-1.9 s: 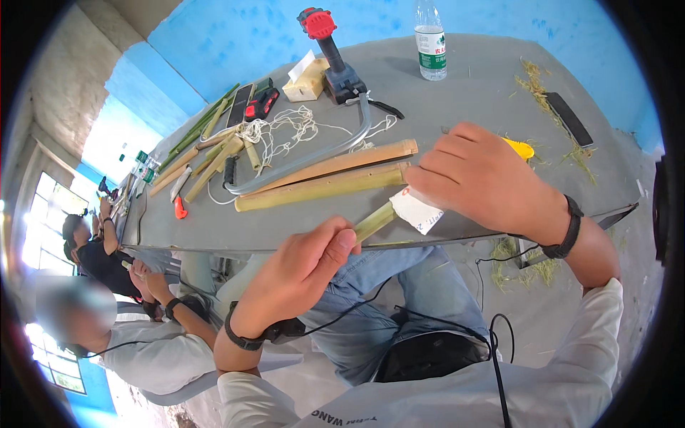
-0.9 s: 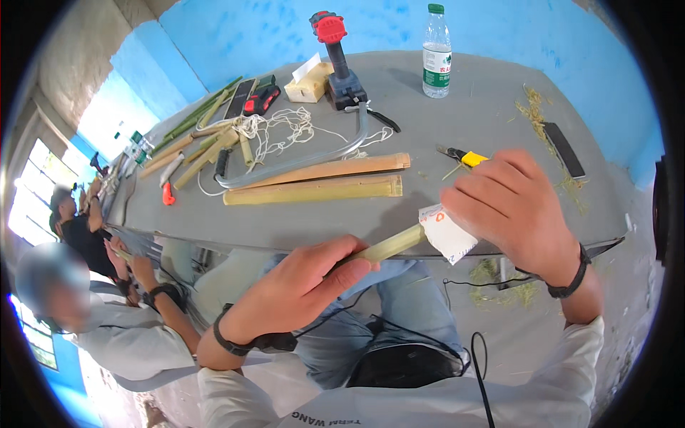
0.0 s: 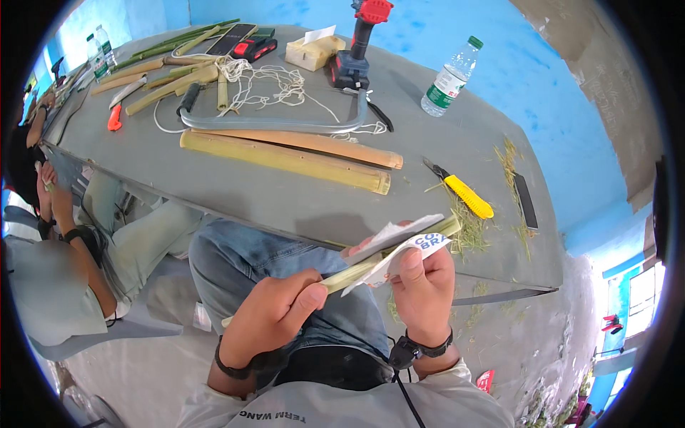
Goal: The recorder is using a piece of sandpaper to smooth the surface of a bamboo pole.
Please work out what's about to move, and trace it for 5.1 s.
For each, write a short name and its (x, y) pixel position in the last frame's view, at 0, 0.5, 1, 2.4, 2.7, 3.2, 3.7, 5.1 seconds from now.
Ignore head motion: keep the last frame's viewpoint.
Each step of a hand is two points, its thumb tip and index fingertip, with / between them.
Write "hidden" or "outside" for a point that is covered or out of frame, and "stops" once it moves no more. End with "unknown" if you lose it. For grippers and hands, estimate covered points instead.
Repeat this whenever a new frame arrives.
thin pale green bamboo pole: (347, 277) (345, 274) (373, 270) (373, 276) (361, 283) (361, 268) (343, 285) (353, 268)
white sandpaper sheet with blue print: (400, 250) (433, 223) (469, 224) (456, 233) (431, 258) (459, 230) (408, 259) (427, 242)
left hand: (320, 290)/(314, 300) (327, 286)/(317, 296) (361, 282)/(347, 288) (357, 289)/(345, 292) (345, 269)/(342, 285) (366, 282)/(336, 272) (342, 301)/(325, 300) (329, 280)/(312, 280)
right hand: (409, 251)/(390, 237) (456, 216)/(428, 205) (475, 222)/(444, 217) (452, 228)/(434, 225) (466, 238)/(425, 236) (489, 221)/(471, 212) (444, 240)/(402, 238) (451, 229)/(420, 221)

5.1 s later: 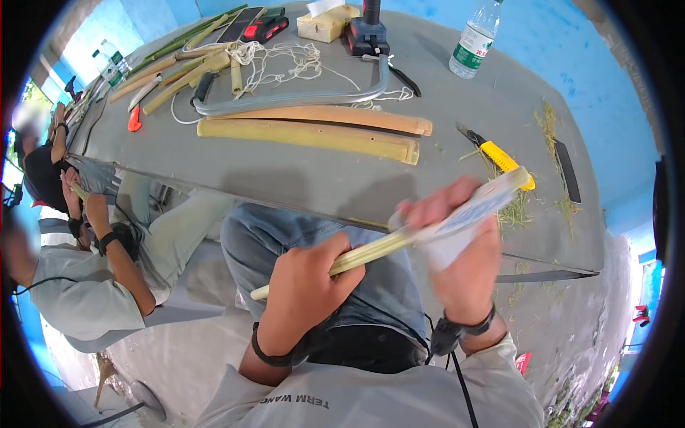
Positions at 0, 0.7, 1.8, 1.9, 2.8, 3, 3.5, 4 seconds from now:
thin pale green bamboo pole: (383, 247) (395, 254) (411, 226) (402, 218) (407, 219) (403, 228) (395, 233) (401, 237)
white sandpaper sheet with blue print: (458, 221) (515, 209) (516, 169) (470, 176) (523, 154) (495, 167) (498, 174) (498, 176)
left hand: (358, 261)/(340, 262) (357, 277)/(338, 278) (389, 244)/(361, 248) (390, 244)/(363, 246) (382, 247)/(361, 248) (387, 249)/(366, 249) (377, 254)/(354, 261) (380, 258)/(358, 262)
right hand: (485, 206)/(450, 197) (491, 211)/(448, 199) (509, 167)/(487, 155) (501, 171)/(489, 156) (534, 167)/(503, 146) (511, 160)/(476, 144) (517, 169)/(484, 154) (517, 177)/(483, 162)

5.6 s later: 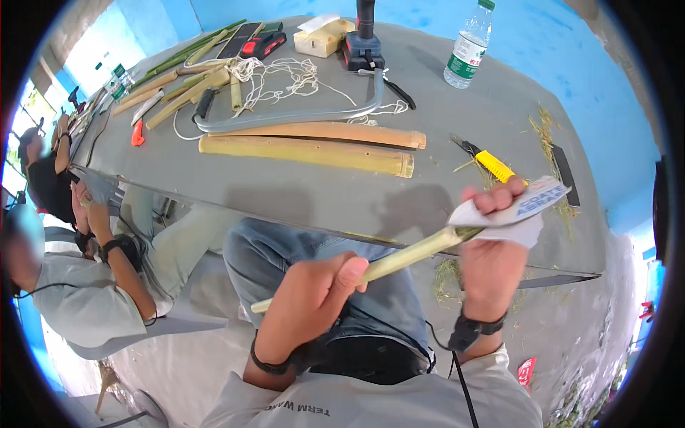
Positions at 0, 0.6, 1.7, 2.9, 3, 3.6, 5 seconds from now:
thin pale green bamboo pole: (398, 260) (379, 259) (400, 266) (396, 269) (395, 266) (390, 271) (385, 251)
white sandpaper sheet with blue print: (511, 213) (447, 224) (526, 209) (530, 192) (522, 198) (458, 239) (493, 192)
left hand: (357, 260)/(351, 287) (352, 261)/(351, 287) (366, 264)/(365, 292) (353, 266)/(360, 294) (355, 266)/(360, 294) (355, 264)/(364, 291) (356, 258)/(344, 266)
right hand: (510, 216)/(486, 200) (492, 207)/(463, 191) (518, 213)/(505, 188) (482, 224)/(464, 199) (480, 226)/(464, 201) (481, 233)/(457, 201) (495, 194)/(465, 183)

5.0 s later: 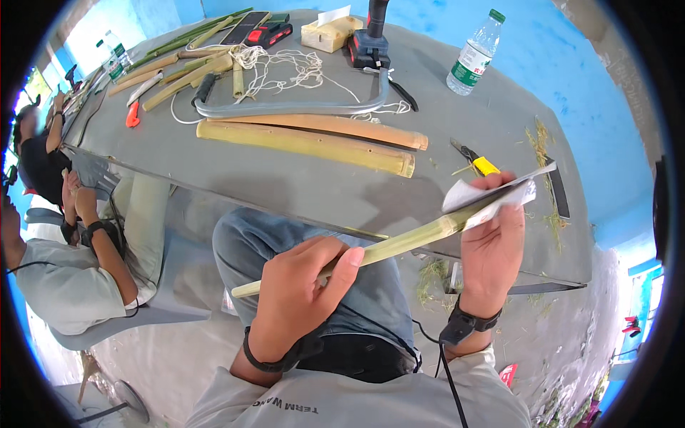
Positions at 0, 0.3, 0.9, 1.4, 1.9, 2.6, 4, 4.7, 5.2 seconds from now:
thin pale green bamboo pole: (385, 248) (379, 249) (362, 280) (361, 270) (366, 267) (367, 263) (398, 270) (383, 278) (380, 269)
white sandpaper sheet with blue print: (495, 198) (482, 206) (435, 275) (423, 255) (434, 251) (457, 259) (509, 268) (519, 295) (501, 285)
left hand: (356, 253)/(342, 261) (340, 245)/(329, 276) (337, 253)/(327, 304) (331, 243)/(325, 293) (334, 243)/(326, 292) (329, 238)/(327, 285) (388, 309)/(357, 308) (372, 290)/(358, 287) (367, 261)/(349, 261)
right hand: (497, 200)/(467, 186) (504, 205)/(473, 186) (458, 256)/(424, 233) (455, 242)/(421, 229) (441, 242)/(434, 226) (514, 227)/(490, 215) (537, 183)/(523, 249) (551, 202)/(529, 268) (537, 179)/(524, 236)

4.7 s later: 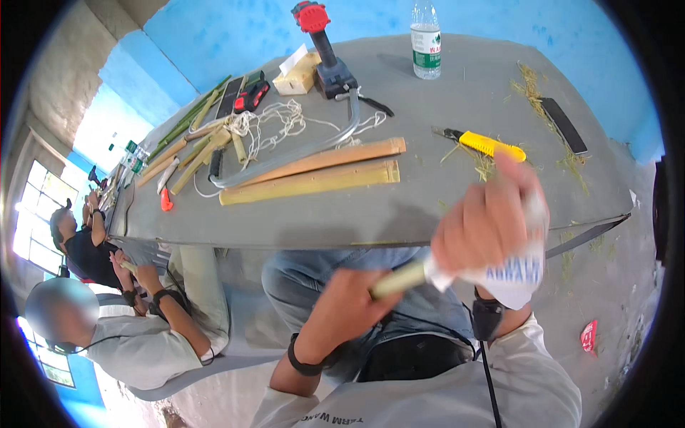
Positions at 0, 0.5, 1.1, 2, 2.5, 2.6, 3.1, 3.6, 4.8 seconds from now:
thin pale green bamboo pole: (405, 278) (398, 271) (401, 273) (401, 263) (412, 261) (433, 286) (403, 253) (405, 257) (413, 248)
white sandpaper sheet with blue print: (505, 263) (495, 256) (506, 265) (497, 261) (501, 252) (517, 303) (483, 254) (442, 206) (468, 197)
left hand: (396, 292)/(384, 292) (382, 268)/(369, 271) (399, 287)/(385, 287) (388, 276)/(370, 274) (418, 283)/(399, 280) (422, 291)/(405, 288) (413, 280)/(397, 268) (405, 277)/(388, 287) (405, 275)/(384, 286)
right hand: (505, 156)/(515, 231) (498, 135)/(505, 199) (509, 202)/(504, 247) (505, 154)/(502, 223) (527, 156)/(526, 241) (560, 252)/(529, 278) (501, 144)/(498, 219) (506, 161)/(442, 154) (509, 137)/(455, 152)

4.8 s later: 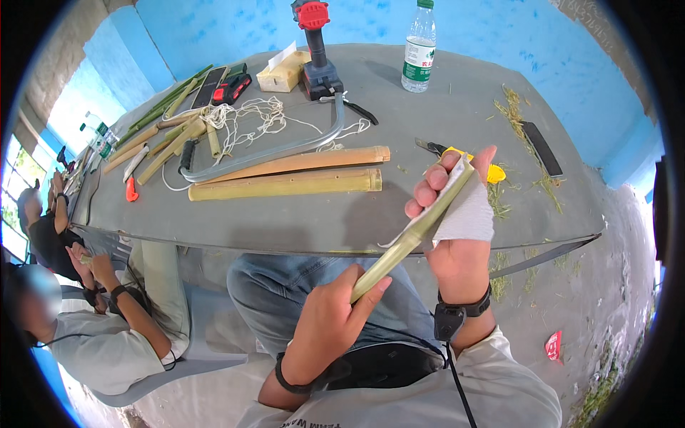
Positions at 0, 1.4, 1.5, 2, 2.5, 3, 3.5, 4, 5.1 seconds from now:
thin pale green bamboo pole: (392, 257) (365, 259) (364, 268) (391, 302) (386, 306) (371, 278) (378, 298) (365, 291) (369, 326)
white sandpaper sheet with blue print: (455, 210) (430, 214) (432, 228) (458, 272) (460, 278) (437, 266) (422, 282) (414, 299) (435, 320)
left hand: (384, 285)/(361, 295) (351, 280)/(333, 277) (365, 282)/(344, 288) (377, 309)/(367, 325) (397, 324)/(374, 329) (366, 285)/(347, 293) (381, 315)/(367, 316) (357, 290)/(343, 301) (383, 332)/(373, 324)
right hand: (499, 156)/(447, 165) (459, 177)/(430, 184) (453, 188)/(438, 197) (495, 166)/(475, 238) (530, 195)/(481, 274) (503, 178)/(467, 240) (481, 192)/(452, 263) (503, 244)/(441, 295) (496, 271)/(432, 338)

